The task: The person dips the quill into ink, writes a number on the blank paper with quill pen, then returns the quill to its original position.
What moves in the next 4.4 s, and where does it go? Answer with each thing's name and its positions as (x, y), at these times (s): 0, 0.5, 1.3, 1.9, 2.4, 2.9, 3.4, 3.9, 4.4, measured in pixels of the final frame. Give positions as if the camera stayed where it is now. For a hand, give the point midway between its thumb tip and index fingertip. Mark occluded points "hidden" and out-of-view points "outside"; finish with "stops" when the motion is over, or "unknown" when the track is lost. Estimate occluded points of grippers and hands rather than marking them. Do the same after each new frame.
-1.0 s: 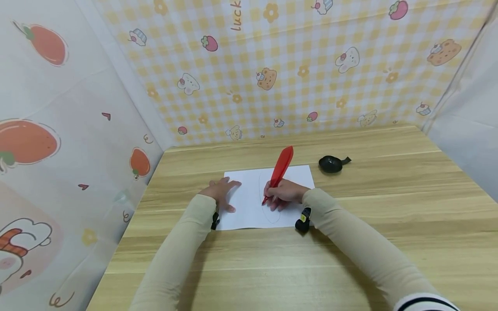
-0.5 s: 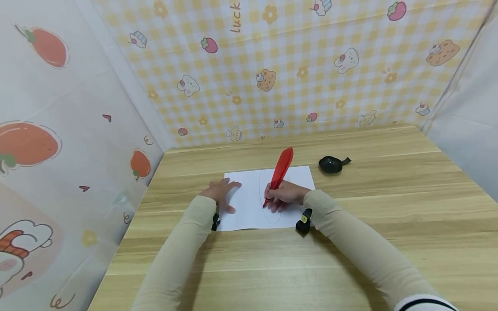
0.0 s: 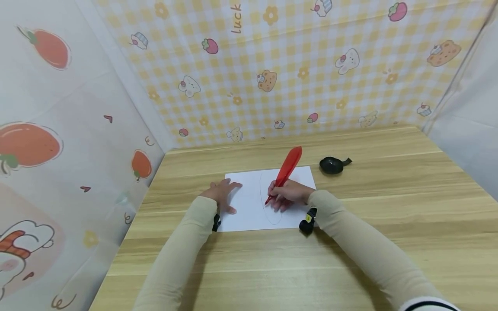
red feather quill pen: (285, 173) (295, 170) (305, 169) (317, 166) (326, 164) (342, 161) (359, 160) (374, 159) (377, 163)
right hand: (267, 195) (277, 192) (286, 189) (296, 186) (306, 182) (317, 178) (331, 171) (344, 168) (353, 169)

